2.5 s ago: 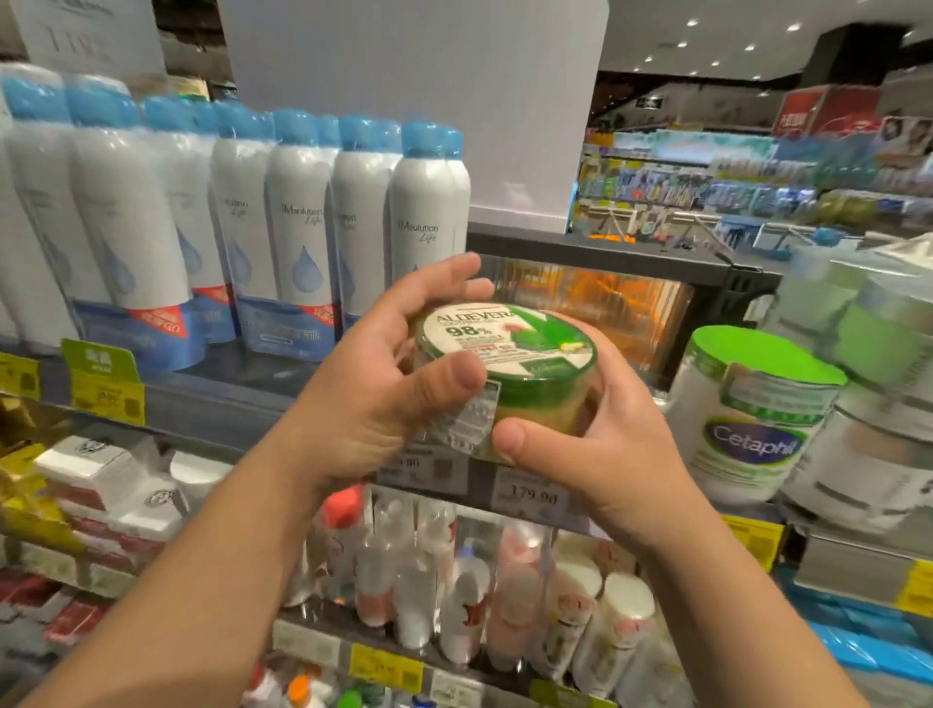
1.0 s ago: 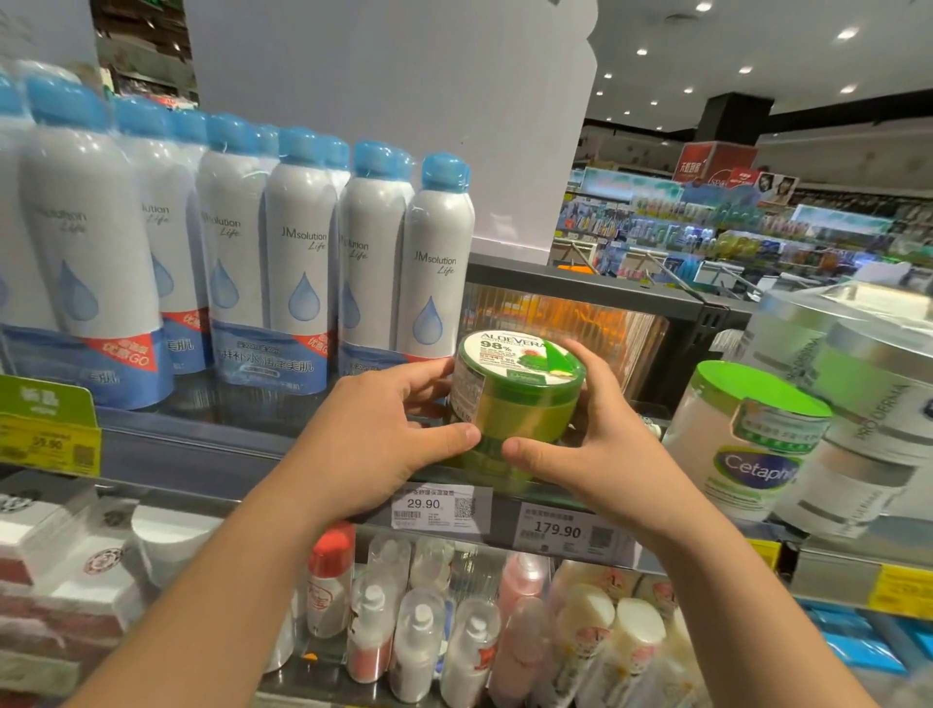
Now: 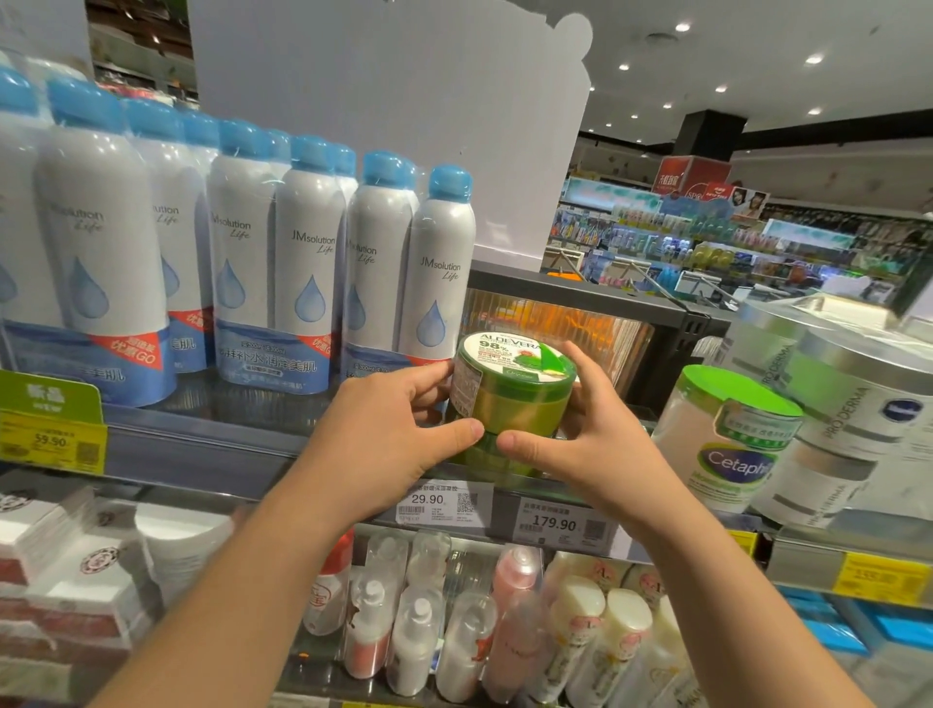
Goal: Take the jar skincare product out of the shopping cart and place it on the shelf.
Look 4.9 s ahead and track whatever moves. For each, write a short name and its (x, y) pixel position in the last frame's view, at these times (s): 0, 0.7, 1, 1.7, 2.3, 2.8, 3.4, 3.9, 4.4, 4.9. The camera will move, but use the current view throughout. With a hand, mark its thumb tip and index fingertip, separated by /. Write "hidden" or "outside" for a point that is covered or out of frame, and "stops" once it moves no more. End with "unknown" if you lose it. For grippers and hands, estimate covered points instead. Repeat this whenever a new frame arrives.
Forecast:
left hand: (482, 428)/(464, 350) (471, 535)/(472, 425) outside/(780, 694) unknown
right hand: (496, 452)/(557, 330) (655, 521)/(652, 484) outside unknown

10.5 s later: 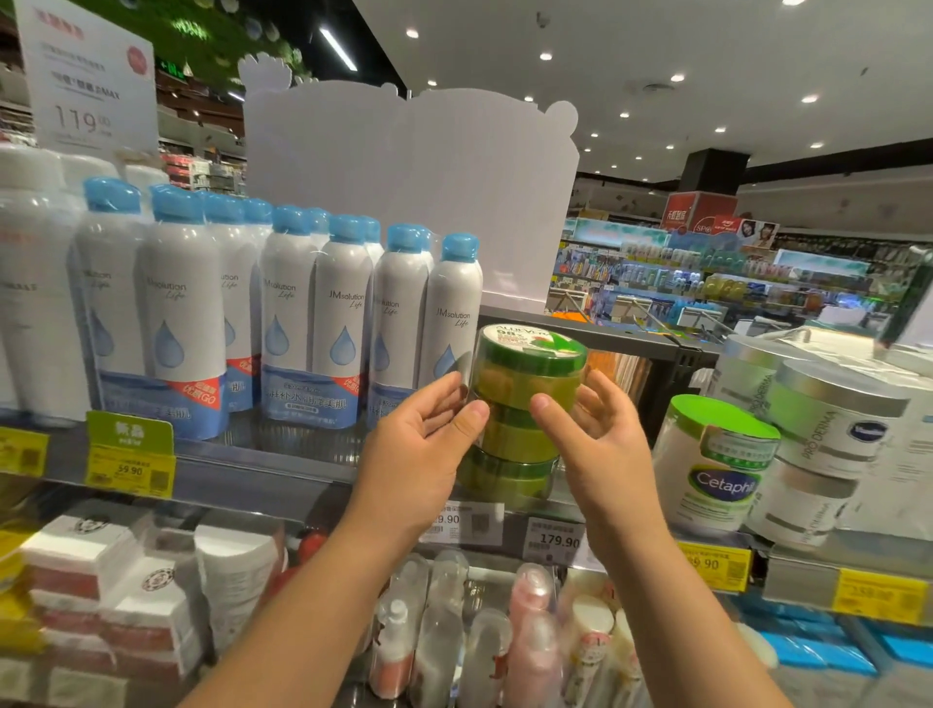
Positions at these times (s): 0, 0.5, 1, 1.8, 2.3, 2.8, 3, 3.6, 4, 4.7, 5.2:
left hand: (483, 407)/(458, 365) (430, 533)/(434, 463) outside unknown
right hand: (533, 401)/(584, 364) (605, 505)/(628, 485) outside unknown

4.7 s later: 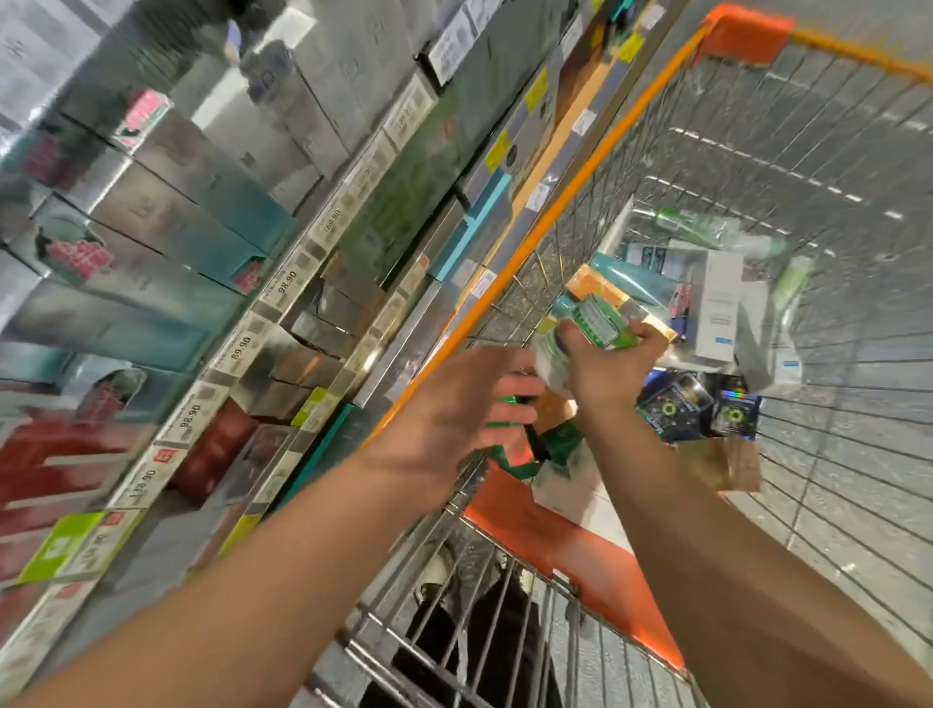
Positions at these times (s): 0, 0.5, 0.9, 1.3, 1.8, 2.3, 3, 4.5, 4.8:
white Cetaphil jar with green lid: (583, 345) (549, 453) hidden hidden hidden hidden hidden hidden hidden
left hand: (517, 350)/(536, 361) (442, 449)/(455, 264) unknown
right hand: (560, 320)/(624, 325) (500, 382)/(671, 318) unknown

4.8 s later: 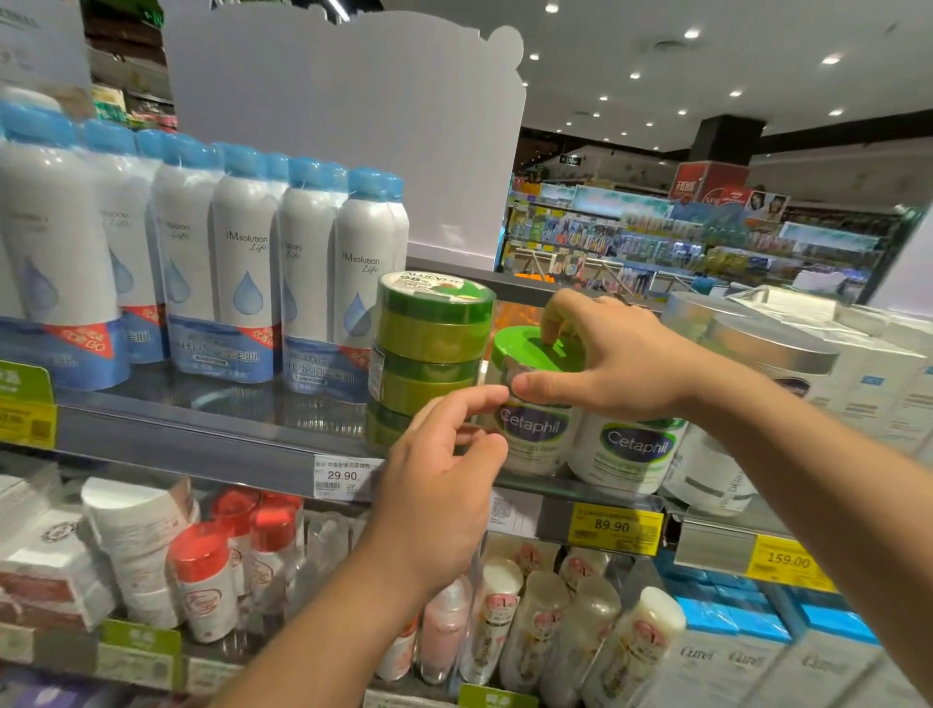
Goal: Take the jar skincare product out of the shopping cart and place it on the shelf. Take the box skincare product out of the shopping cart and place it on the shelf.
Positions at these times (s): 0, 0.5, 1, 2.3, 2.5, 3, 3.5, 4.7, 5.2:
white Cetaphil jar with green lid: (532, 401) (526, 410) (515, 415) hidden hidden hidden hidden hidden hidden
left hand: (499, 430)/(516, 388) (513, 442)/(518, 401) (517, 512)/(533, 460) unknown
right hand: (513, 378)/(542, 341) (507, 388)/(536, 351) (585, 402)/(593, 393) unknown

